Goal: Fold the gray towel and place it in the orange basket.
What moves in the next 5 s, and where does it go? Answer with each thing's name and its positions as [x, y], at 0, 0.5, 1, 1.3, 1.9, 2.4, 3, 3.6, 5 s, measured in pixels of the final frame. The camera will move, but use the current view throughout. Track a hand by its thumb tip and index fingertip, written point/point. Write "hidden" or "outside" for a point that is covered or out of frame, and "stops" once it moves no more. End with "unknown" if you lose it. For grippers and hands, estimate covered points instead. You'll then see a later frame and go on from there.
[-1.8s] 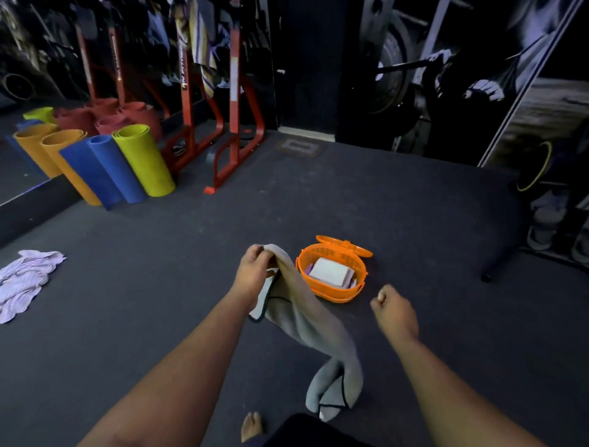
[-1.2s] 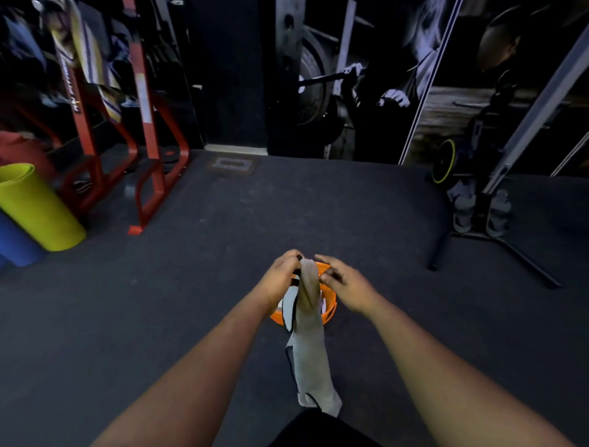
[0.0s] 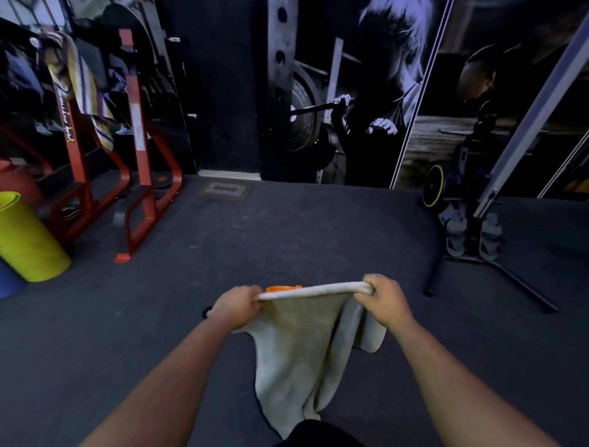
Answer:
gray towel with black trim: [302, 346] [304, 354] [295, 348] [296, 349] [306, 353] [317, 361] [299, 360] [313, 363] [333, 288]
left hand: [259, 303]/[260, 302] [287, 284]/[278, 291] [269, 288]/[271, 282] [273, 293]/[274, 292] [275, 324]/[265, 322] [271, 300]/[277, 301] [291, 292]/[290, 294] [307, 308]/[310, 301] [308, 221]/[311, 213]
right hand: [357, 298]/[371, 299] [332, 293]/[337, 295] [332, 316]/[346, 318] [341, 304]/[342, 303] [350, 291]/[352, 299] [356, 294]/[361, 283] [323, 304]/[320, 300] [308, 306]/[322, 303] [321, 303]/[325, 272]

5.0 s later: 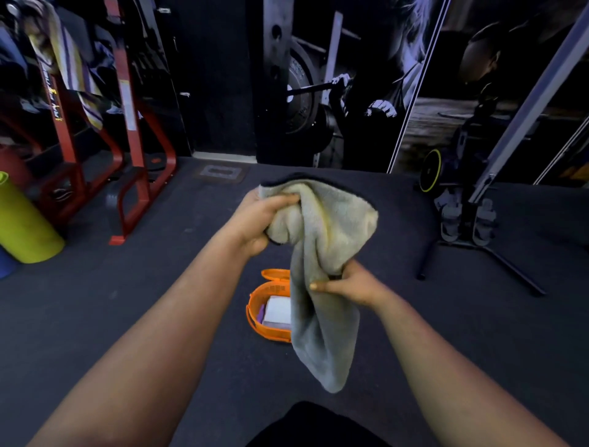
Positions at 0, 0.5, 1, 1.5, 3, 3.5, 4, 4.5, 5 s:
gray towel with black trim: [322, 267] [309, 302] [282, 330] [289, 285] [292, 296] [296, 308] [303, 311] [293, 299] [295, 290]
left hand: [298, 200]/[301, 192] [305, 302]/[307, 295] [292, 263]/[294, 261] [252, 223]/[255, 232] [249, 236]/[235, 232] [249, 234]/[226, 227] [243, 254]/[233, 240] [249, 253]/[250, 233] [244, 236]/[243, 234]
right hand: [310, 282]/[315, 252] [332, 216]/[326, 222] [307, 275]/[309, 288] [340, 249]/[332, 257] [338, 266]/[335, 265] [356, 247]/[356, 249] [354, 263]/[363, 263] [355, 273]/[362, 255] [362, 247]/[367, 252]

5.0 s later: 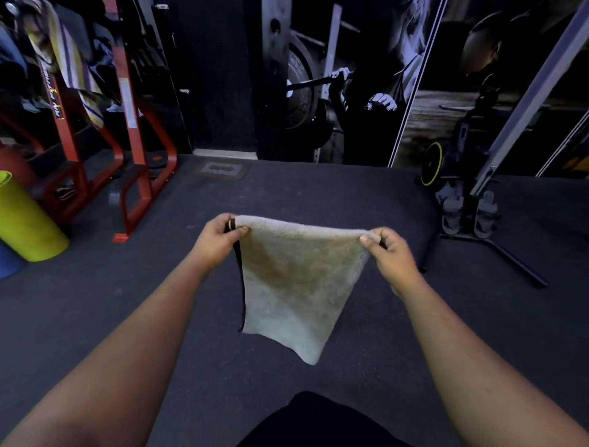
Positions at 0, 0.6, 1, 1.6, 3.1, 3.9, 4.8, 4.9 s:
gray towel with black trim: [296, 279] [301, 275] [298, 293] [299, 288] [255, 271] [280, 238] [288, 283] [288, 285]
left hand: [245, 228]/[245, 226] [265, 251]/[267, 247] [258, 258]/[259, 258] [257, 237]/[247, 239] [218, 234]/[220, 240] [249, 246]/[249, 240] [269, 300]/[264, 291] [268, 303]/[264, 294]
right hand: [362, 237]/[366, 241] [359, 228]/[352, 232] [349, 245]/[346, 246] [354, 240]/[351, 244] [313, 253]/[315, 251] [317, 259]/[319, 250] [305, 305]/[311, 300] [306, 307]/[313, 301]

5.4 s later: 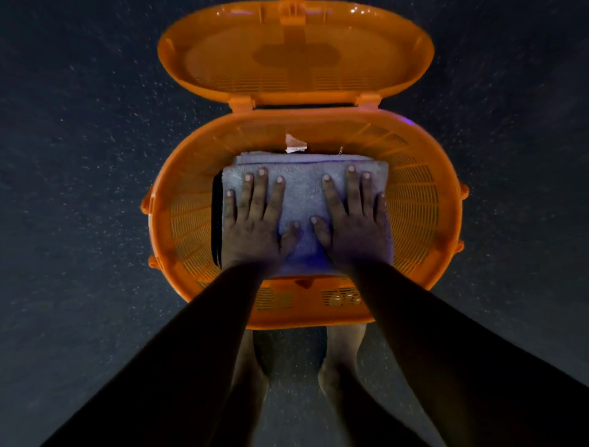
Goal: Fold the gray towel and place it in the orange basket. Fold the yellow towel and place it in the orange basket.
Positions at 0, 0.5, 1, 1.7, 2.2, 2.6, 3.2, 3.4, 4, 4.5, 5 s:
left hand: [292, 225]/[272, 182] [292, 223]/[271, 180] [292, 245]/[255, 186] unknown
right hand: [318, 220]/[333, 179] [318, 217]/[335, 178] [329, 235]/[351, 179] unknown

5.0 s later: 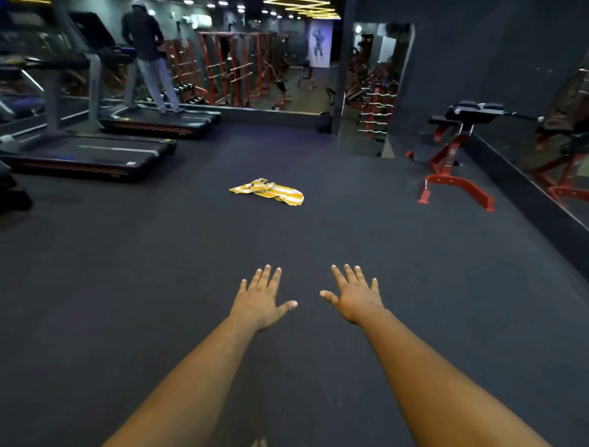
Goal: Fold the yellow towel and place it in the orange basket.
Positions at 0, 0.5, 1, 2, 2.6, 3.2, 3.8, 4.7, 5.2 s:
yellow and white striped towel: [270, 192] [270, 192] [270, 192] [270, 192] [270, 192] [270, 192] [269, 190] [281, 129] [299, 121]
left hand: [296, 300]/[276, 265] [267, 218]/[255, 200] [271, 175]/[260, 164] [267, 131]/[260, 126] [273, 134]/[267, 132] [272, 165]/[267, 167] [269, 196]/[265, 197] [281, 129]/[282, 129] [300, 125]/[309, 124]
right hand: [323, 289]/[337, 264] [290, 214]/[301, 201] [287, 172]/[295, 165] [278, 131]/[284, 127] [282, 134]/[286, 134] [278, 169]/[283, 172] [281, 197]/[282, 199] [293, 126]/[295, 129] [309, 125]/[308, 127]

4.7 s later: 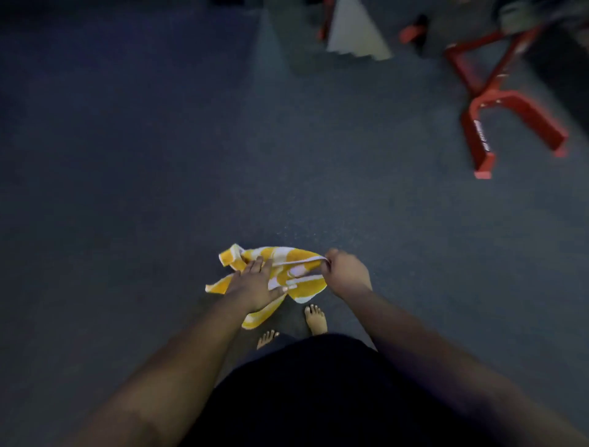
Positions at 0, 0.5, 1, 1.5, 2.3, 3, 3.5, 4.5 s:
yellow and white striped towel: [279, 272] [434, 359] outside outside hidden hidden hidden hidden
left hand: [288, 286]/[270, 254] [420, 343]/[429, 293] outside outside unknown
right hand: [328, 262]/[333, 264] [504, 390]/[505, 403] outside unknown

